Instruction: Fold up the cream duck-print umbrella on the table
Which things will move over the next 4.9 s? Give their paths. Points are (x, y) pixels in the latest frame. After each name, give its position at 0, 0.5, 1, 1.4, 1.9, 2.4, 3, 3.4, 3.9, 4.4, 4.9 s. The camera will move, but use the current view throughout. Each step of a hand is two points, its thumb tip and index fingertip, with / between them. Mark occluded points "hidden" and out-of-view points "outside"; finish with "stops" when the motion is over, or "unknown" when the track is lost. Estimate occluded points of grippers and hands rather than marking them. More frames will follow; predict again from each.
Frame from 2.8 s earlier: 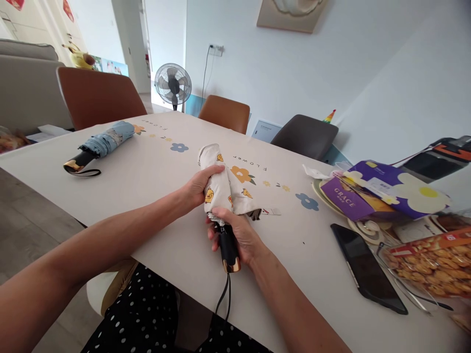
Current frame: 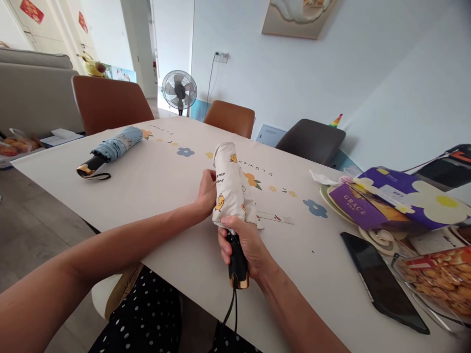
cream duck-print folding umbrella: (231, 203) (240, 202) (229, 203) (229, 201) (220, 207) (218, 208) (231, 208) (229, 209) (240, 210) (239, 204) (255, 203)
left hand: (229, 181)/(219, 179) (230, 162)/(235, 174) (236, 177)/(243, 179) (233, 174)/(241, 179) (221, 159)/(224, 165) (212, 157)/(216, 158) (228, 164)/(233, 172) (237, 183)/(240, 189) (243, 177)/(241, 167) (279, 207)/(281, 211) (235, 170)/(233, 170)
right hand: (223, 219)/(226, 234) (227, 215)/(232, 229) (215, 220)/(218, 225) (217, 214)/(217, 211) (211, 228)/(212, 222) (210, 225)/(210, 218) (217, 219)/(219, 220) (221, 216)/(222, 212) (226, 210)/(226, 214) (225, 216)/(228, 215) (241, 204)/(245, 208)

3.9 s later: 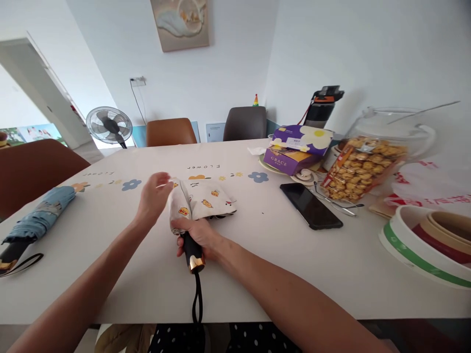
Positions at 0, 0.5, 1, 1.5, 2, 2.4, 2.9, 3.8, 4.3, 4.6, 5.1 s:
cream duck-print folding umbrella: (186, 214) (185, 208) (200, 200) (197, 196) (194, 196) (190, 199) (194, 196) (193, 197) (197, 196) (197, 199) (214, 188)
left hand: (178, 184)/(174, 177) (222, 193)/(225, 195) (169, 181)/(168, 183) (167, 196)/(165, 196) (170, 198)/(167, 198) (168, 199)/(165, 200) (169, 201)/(170, 200) (186, 176)/(185, 174) (182, 172)/(183, 182) (186, 176)/(182, 184) (207, 174)/(208, 175)
right hand: (172, 221)/(176, 223) (174, 226)/(179, 223) (186, 208)/(192, 209) (186, 206)/(191, 207) (189, 198)/(191, 205) (185, 202)/(187, 209) (208, 186)/(193, 205) (185, 208)/(189, 212) (189, 206)/(192, 213) (191, 208)/(194, 215) (202, 200)/(205, 209)

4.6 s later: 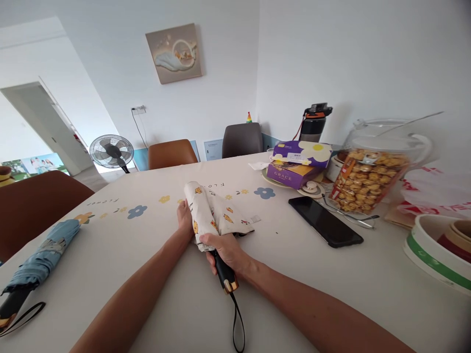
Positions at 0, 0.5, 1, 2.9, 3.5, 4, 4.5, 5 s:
cream duck-print folding umbrella: (207, 225) (223, 213) (217, 218) (230, 213) (233, 210) (229, 208) (229, 210) (214, 222)
left hand: (193, 200)/(190, 209) (215, 199)/(215, 199) (217, 202)/(221, 205) (267, 217)/(276, 213) (223, 185)/(225, 188) (205, 213)/(203, 215) (203, 216)/(207, 213) (183, 199)/(185, 205)
right hand: (203, 237)/(207, 245) (214, 227)/(218, 237) (209, 234)/(210, 237) (226, 212)/(227, 220) (222, 216)/(224, 220) (228, 205)/(228, 218) (223, 214)/(230, 222) (209, 234)/(214, 235)

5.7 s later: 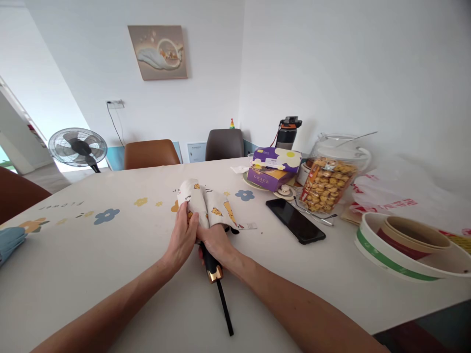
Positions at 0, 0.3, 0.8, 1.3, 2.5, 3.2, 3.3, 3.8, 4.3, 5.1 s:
cream duck-print folding umbrella: (199, 218) (188, 228) (183, 231) (194, 223) (193, 223) (191, 226) (190, 228) (200, 224) (202, 224) (208, 217)
left hand: (197, 213)/(193, 203) (188, 206)/(191, 210) (173, 197)/(187, 205) (200, 212)/(202, 215) (191, 207)/(196, 207) (189, 207)/(195, 214) (189, 206)/(197, 213) (191, 208)/(194, 210) (223, 210)/(233, 206) (184, 190)/(189, 189)
right hand: (190, 230)/(194, 230) (185, 247)/(188, 242) (180, 246)/(183, 244) (186, 240)/(189, 239) (189, 244)/(192, 231) (185, 231)/(180, 236) (189, 224)/(178, 241) (190, 230)/(195, 232) (193, 231)/(199, 231) (194, 228)/(198, 231)

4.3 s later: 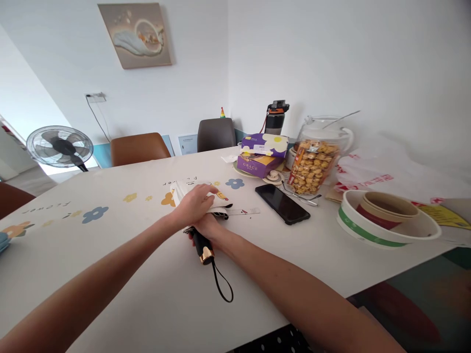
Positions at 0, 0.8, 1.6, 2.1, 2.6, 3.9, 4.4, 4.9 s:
cream duck-print folding umbrella: (191, 214) (196, 207) (196, 205) (191, 206) (187, 210) (184, 218) (181, 214) (185, 212)
left hand: (211, 198)/(220, 194) (168, 181)/(175, 180) (152, 229)/(156, 233) (165, 208)/(168, 202) (175, 184)/(175, 184) (177, 191)/(180, 193) unknown
right hand: (182, 221)/(188, 221) (183, 219)/(187, 221) (190, 206)/(195, 210) (189, 218)/(193, 217) (181, 224)/(186, 223) (171, 227)/(178, 230) (175, 215)/(176, 215) (176, 218)/(178, 221)

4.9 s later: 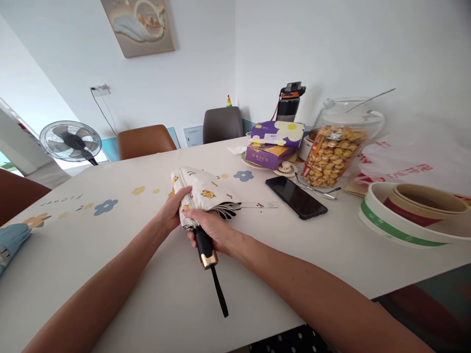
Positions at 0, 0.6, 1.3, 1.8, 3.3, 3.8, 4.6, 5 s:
right hand: (184, 212)/(186, 215) (189, 214)/(190, 217) (187, 212)/(189, 217) (187, 214)/(192, 219) (194, 205)/(197, 210) (192, 210)/(198, 212) (195, 198)/(198, 208) (188, 214)/(192, 215)

